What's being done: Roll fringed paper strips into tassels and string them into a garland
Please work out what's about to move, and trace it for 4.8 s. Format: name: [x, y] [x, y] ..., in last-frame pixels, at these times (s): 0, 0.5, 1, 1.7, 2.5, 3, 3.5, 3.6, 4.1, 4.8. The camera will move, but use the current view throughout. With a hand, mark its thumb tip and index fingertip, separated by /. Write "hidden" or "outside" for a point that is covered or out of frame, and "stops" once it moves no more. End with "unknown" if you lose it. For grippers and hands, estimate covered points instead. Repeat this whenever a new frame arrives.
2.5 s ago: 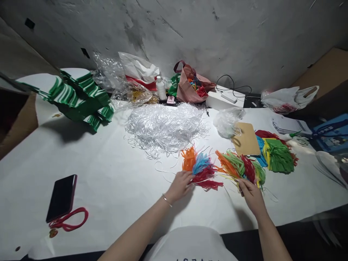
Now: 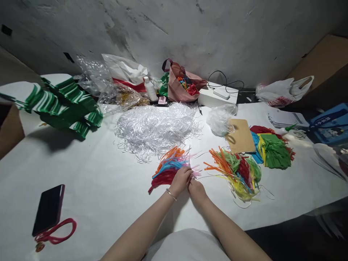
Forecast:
pink paper tassel: [190, 164] [194, 158] [187, 157] [180, 183] [181, 216] [184, 228] [185, 243] [186, 242] [182, 240] [175, 237]
white garland string: [206, 177] [211, 176] [208, 162] [204, 176] [191, 196] [189, 194] [188, 200] [189, 200] [186, 200] [184, 205]
left hand: [190, 175]/[193, 173] [197, 162]/[196, 165] [172, 155]/[175, 152] [170, 188]/[170, 177] [176, 196]/[178, 194] [182, 202]/[186, 200] [184, 207]/[188, 207] [186, 208]/[189, 207] [186, 209]/[190, 207] [181, 207]/[183, 205]
right hand: [189, 185]/[185, 186] [205, 185]/[206, 186] [201, 165]/[201, 162] [184, 194]/[183, 193] [184, 199]/[184, 200] [187, 198]/[185, 192] [185, 203]/[183, 202] [185, 205]/[184, 205] [186, 201]/[188, 205] [187, 209]/[191, 222]

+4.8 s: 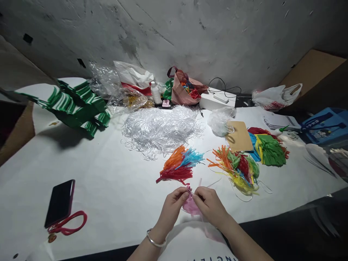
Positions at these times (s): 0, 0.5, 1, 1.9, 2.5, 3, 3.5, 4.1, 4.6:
pink paper tassel: [191, 204] [192, 199] [216, 188] [236, 188] stops
red paper tassel: [177, 174] [177, 174] [177, 174] [174, 177] [194, 176] [190, 192] [197, 211] [192, 195] [193, 184]
white garland string: [192, 191] [190, 191] [189, 194] [175, 186] [182, 189] [188, 188] [194, 186] [194, 189] [191, 185]
left hand: [190, 192]/[190, 192] [191, 196]/[194, 196] [183, 191]/[184, 195] [161, 184]/[163, 182] [180, 187]/[180, 186] [186, 188]/[187, 190] [190, 195]/[192, 199] [191, 193]/[192, 197] [187, 187]/[186, 190]
right hand: [195, 194]/[199, 205] [191, 195]/[191, 194] [196, 196]/[193, 197] [177, 188]/[174, 192] [184, 191]/[183, 200] [189, 186]/[188, 189] [191, 188]/[189, 187] [193, 188]/[193, 187] [194, 189]/[194, 201]

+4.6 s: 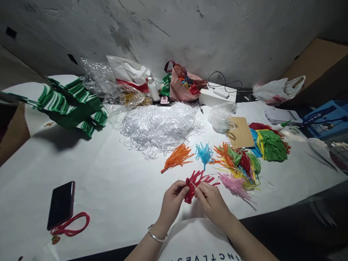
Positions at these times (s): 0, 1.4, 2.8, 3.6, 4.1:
red paper tassel: [196, 183] [229, 203] stops
blue paper tassel: [204, 154] [204, 154] [201, 214] stops
white garland string: [194, 185] [206, 181] [196, 183] [198, 196] [198, 196]
left hand: [189, 187]/[189, 190] [200, 175]/[205, 176] [195, 193]/[195, 199] [198, 211]/[199, 214] [196, 206]/[200, 206]
right hand: [197, 188]/[197, 200] [211, 182]/[207, 186] [193, 189]/[192, 190] [199, 203]/[196, 198] [197, 200]/[197, 201]

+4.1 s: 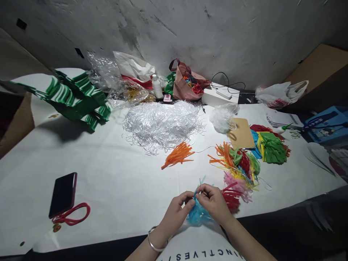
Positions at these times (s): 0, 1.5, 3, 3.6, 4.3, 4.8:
blue paper tassel: [198, 212] [194, 213] [196, 212] [195, 213] [217, 194] [217, 194]
white garland string: [197, 191] [197, 194] [204, 186] [193, 191] [186, 182] [185, 176]
left hand: [196, 201]/[199, 202] [192, 196]/[193, 198] [189, 190]/[190, 195] [194, 195]/[193, 195] [176, 175]/[178, 176] [169, 170]/[171, 169]
right hand: [197, 195]/[196, 197] [193, 200]/[195, 203] [199, 194]/[199, 205] [194, 194]/[194, 198] [191, 184]/[188, 190] [189, 180]/[186, 185]

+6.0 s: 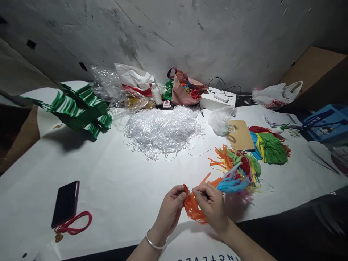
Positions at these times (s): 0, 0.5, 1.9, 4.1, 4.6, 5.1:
pink paper tassel: [240, 188] [240, 188] [240, 188] [220, 180] [213, 175] [212, 177]
red paper tassel: [223, 185] [223, 185] [223, 185] [219, 188] [203, 179] [202, 177]
blue paper tassel: [233, 183] [230, 188] [226, 191] [225, 201] [207, 189] [212, 190]
orange paper tassel: [194, 206] [197, 205] [191, 206] [207, 175] [202, 189] [202, 193]
white garland string: [193, 191] [193, 190] [191, 190] [185, 184] stops
right hand: [195, 191]/[194, 197] [196, 190]/[195, 197] [195, 191]/[195, 199] [195, 189]/[196, 188] [223, 182]/[222, 175] [246, 186]/[242, 181]

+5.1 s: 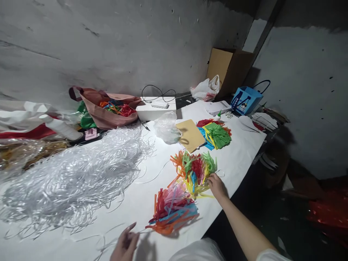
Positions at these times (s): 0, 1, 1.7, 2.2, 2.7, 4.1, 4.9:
pink paper tassel: [175, 196] [173, 197] [107, 236] hidden hidden hidden hidden
red paper tassel: [163, 206] [153, 205] [87, 255] hidden hidden hidden hidden
blue paper tassel: [178, 213] [171, 214] [104, 260] [126, 234] hidden hidden hidden
orange paper tassel: [166, 227] [148, 225] outside [146, 213] [152, 221] [146, 202] [180, 214]
multicolored tassel bunch: [195, 170] [197, 171] [180, 191] [180, 195] [172, 204] [170, 192] [181, 183]
white garland string: [142, 232] [128, 228] [142, 219] [123, 250] outside outside [194, 228]
left hand: [146, 228]/[141, 221] [125, 231]/[123, 237] outside outside outside outside [176, 199]/[175, 195]
right hand: [210, 182]/[206, 180] [231, 163]/[231, 165] [231, 148]/[233, 145] [146, 231]/[139, 235] [200, 167]/[198, 162] [145, 218]/[146, 223] [199, 235]/[198, 245]

